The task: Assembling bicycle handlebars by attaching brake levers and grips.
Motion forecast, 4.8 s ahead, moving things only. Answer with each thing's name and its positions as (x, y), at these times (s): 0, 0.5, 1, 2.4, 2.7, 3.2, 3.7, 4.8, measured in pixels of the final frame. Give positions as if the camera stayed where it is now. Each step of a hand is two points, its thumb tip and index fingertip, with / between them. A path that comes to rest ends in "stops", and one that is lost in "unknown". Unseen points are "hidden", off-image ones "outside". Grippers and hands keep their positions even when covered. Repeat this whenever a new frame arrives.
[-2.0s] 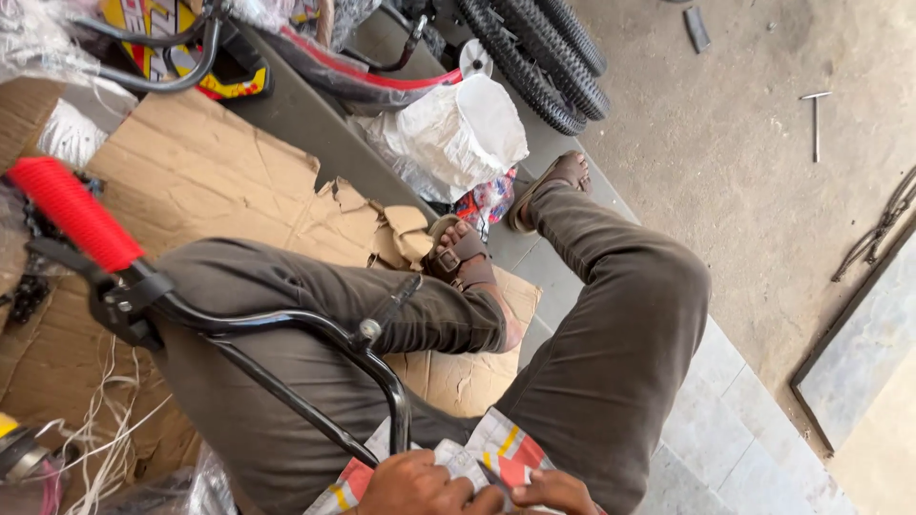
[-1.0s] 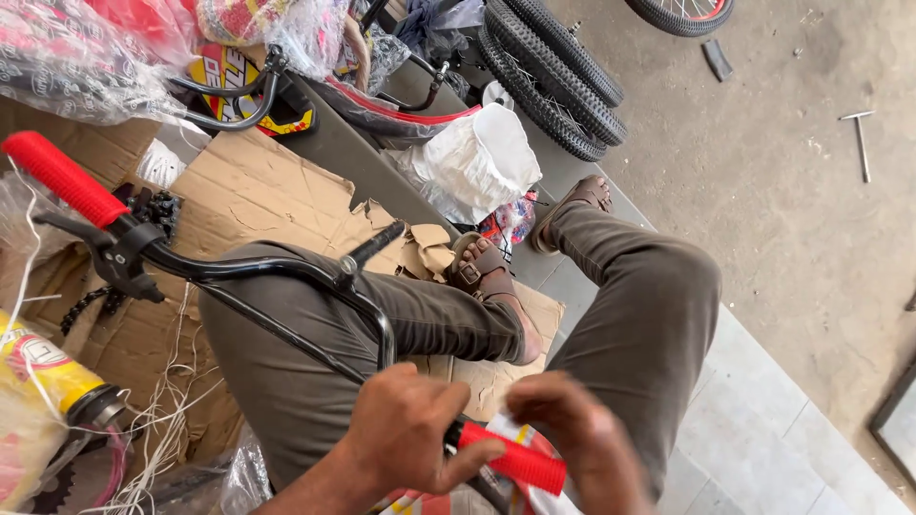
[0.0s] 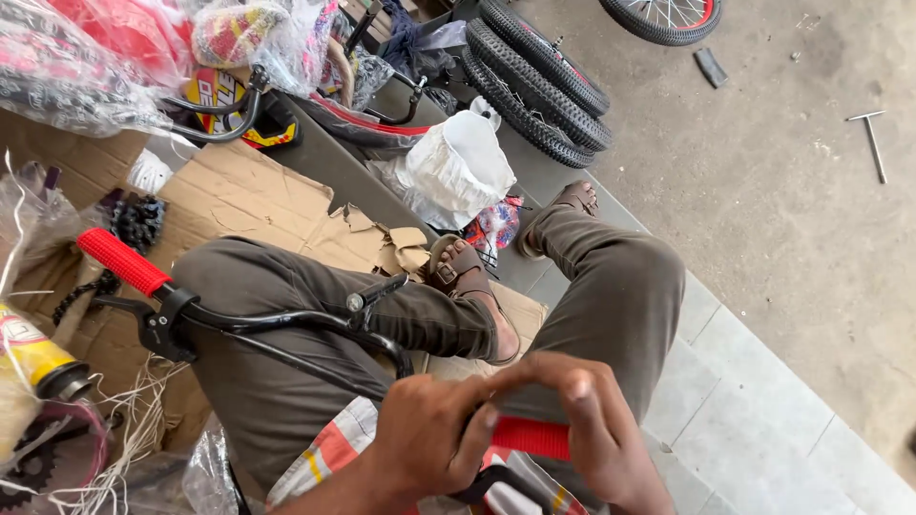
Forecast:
black handlebar with red grips and brake levers: (312, 343) (321, 339) (328, 328) (345, 356) (343, 332) (199, 16) (322, 196) (350, 237)
left hand: (501, 414)/(475, 414) (530, 456)/(491, 409) (453, 427)/(434, 381) (457, 428)/(461, 407) (448, 413)/(469, 377) outside (283, 173)/(242, 155) (327, 215)/(313, 194)
right hand: (576, 370)/(499, 386) (528, 367)/(504, 412) (493, 457)/(512, 418) (525, 446)/(526, 433) (551, 431)/(554, 417) (511, 326)/(513, 258) (418, 295)/(465, 218) (402, 356)/(411, 333)

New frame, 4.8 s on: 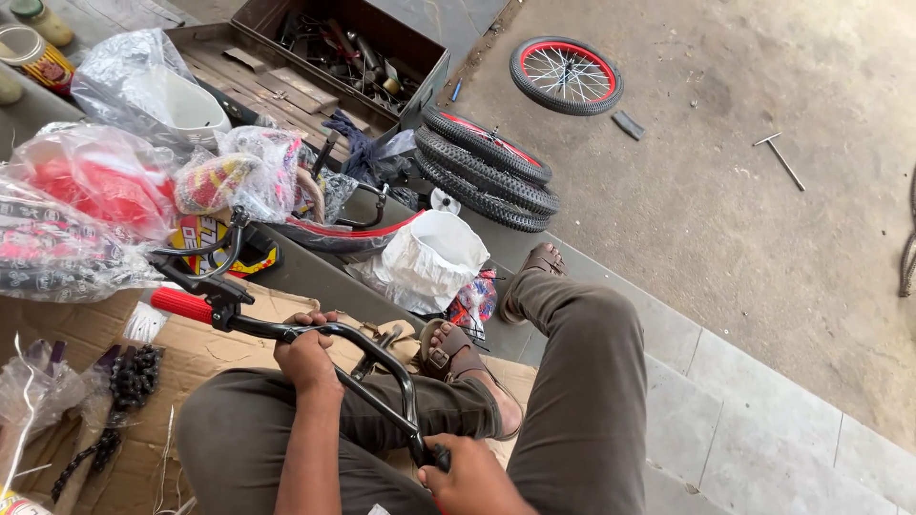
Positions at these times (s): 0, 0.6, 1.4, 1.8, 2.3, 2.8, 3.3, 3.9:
black handlebar with red grips and brake levers: (351, 358) (362, 356) (352, 355) (355, 361) (352, 358) (353, 358) (360, 317) (501, 155)
left hand: (325, 340)/(308, 322) (329, 327)/(305, 319) (317, 331)/(293, 316) (320, 330)/(297, 318) (316, 324)/(290, 311) (313, 326)/(287, 314) (309, 310)/(287, 283) (365, 328)/(376, 320)
right hand: (423, 474)/(427, 444) (440, 461)/(420, 451) (435, 469)/(422, 452) (433, 475)/(429, 450) (443, 453)/(429, 447) (448, 445)/(437, 443) (462, 407)/(487, 378) (546, 162)/(556, 166)

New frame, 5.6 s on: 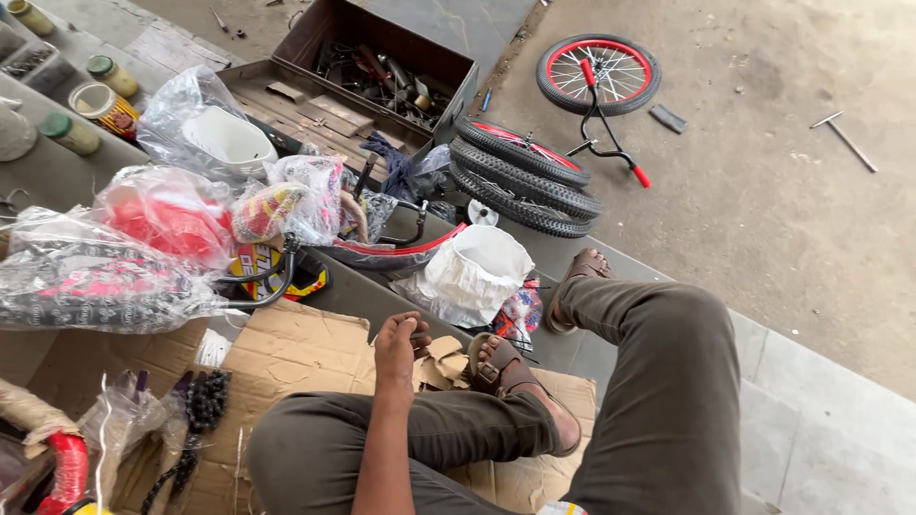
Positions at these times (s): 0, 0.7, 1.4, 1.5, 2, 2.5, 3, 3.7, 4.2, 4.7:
bare black handlebar without grips: (353, 207) (353, 207) (353, 207) (353, 207) (353, 207) (353, 207) (353, 207) (353, 207) (333, 198) (337, 194)
brown paper wrapping: (355, 213) (355, 213) (355, 213) (355, 213) (355, 213) (355, 213) (355, 213) (355, 213) (355, 213) (333, 195)
left hand: (410, 322)/(419, 318) (377, 289)/(378, 285) (400, 302)/(393, 297) (399, 303)/(391, 298) (408, 311)/(400, 305) (412, 320)/(409, 318) (421, 331)/(414, 321) (430, 338)/(420, 326) (441, 342)/(428, 327) (426, 313)/(418, 307)

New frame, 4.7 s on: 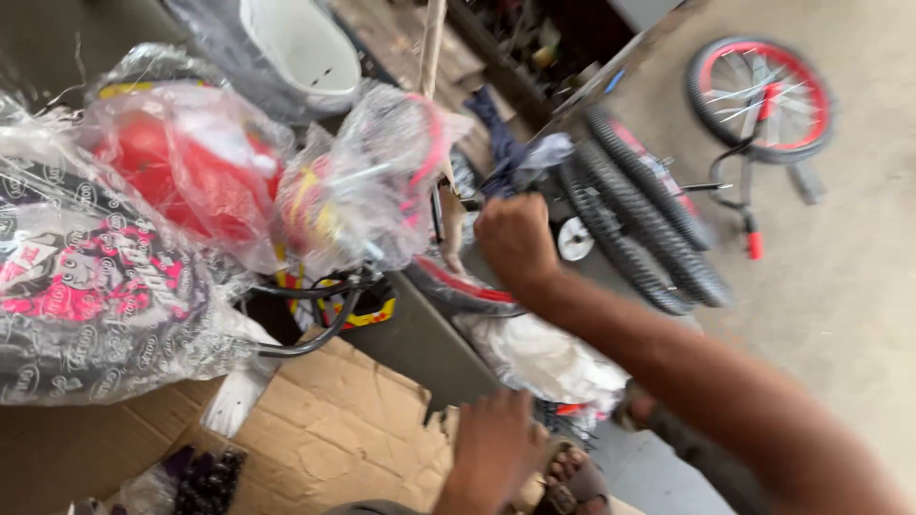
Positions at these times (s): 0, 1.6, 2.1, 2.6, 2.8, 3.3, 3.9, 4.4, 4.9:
bare black handlebar without grips: (455, 193) (495, 470) (390, 373) outside outside outside outside outside outside
brown paper wrapping: (449, 193) (519, 315) (386, 242) (672, 463) outside outside outside outside outside
left hand: (540, 425)/(521, 398) (584, 470)/(542, 479) (415, 344)/(415, 323) outside outside outside outside outside outside

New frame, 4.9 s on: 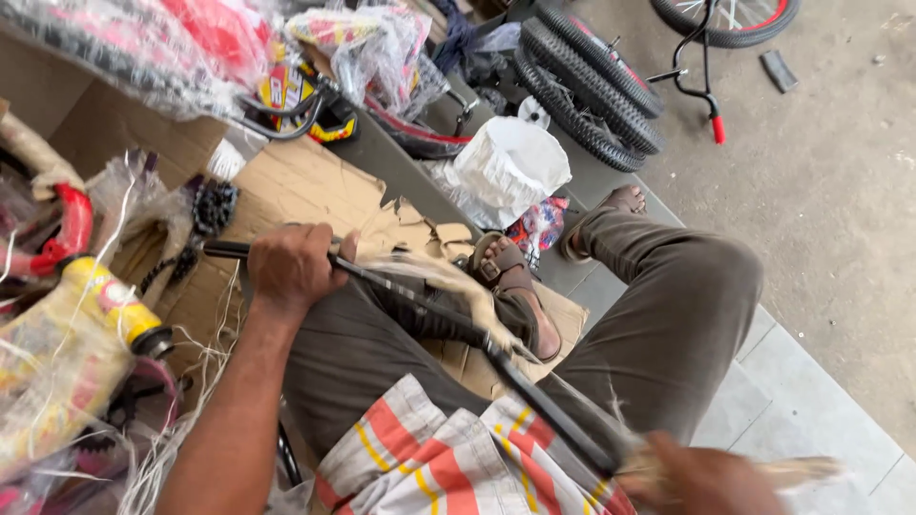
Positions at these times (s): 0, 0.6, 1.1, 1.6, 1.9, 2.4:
bare black handlebar without grips: (408, 298) (392, 331) (374, 332) (377, 340) (381, 335) (389, 322)
brown paper wrapping: (508, 346) (485, 309) (464, 320) (477, 315) (440, 287) (563, 253)
left hand: (352, 232)/(321, 249) (370, 270)/(315, 269) (357, 269)/(305, 278) (356, 276)/(306, 282) (363, 278)/(307, 282) (361, 285)/(302, 290)
right hand: (627, 489)/(652, 460) (474, 322)/(516, 286) (468, 335)/(451, 349) (518, 290)/(520, 291) (432, 315)/(455, 272) (580, 225)/(575, 225)

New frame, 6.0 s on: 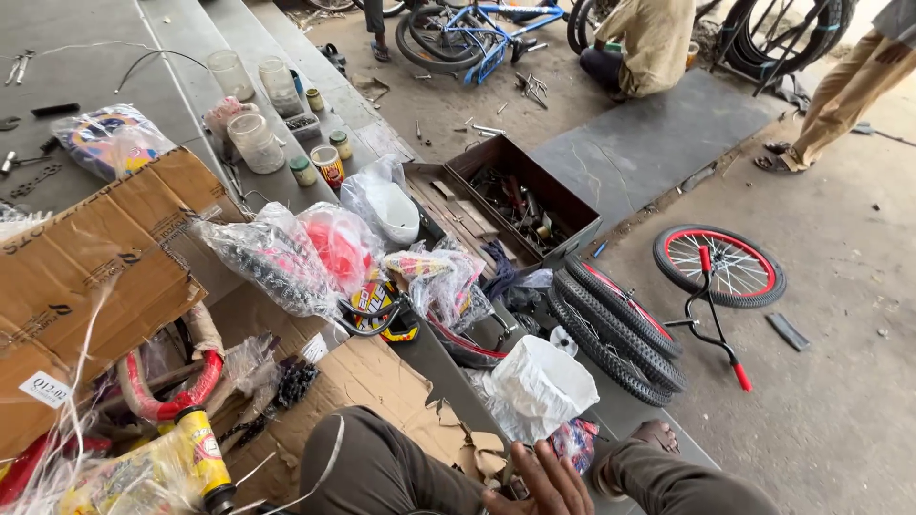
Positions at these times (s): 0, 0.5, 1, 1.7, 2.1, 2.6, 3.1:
bare black handlebar without grips: (426, 511) (426, 511) outside outside outside (453, 479) (474, 463)

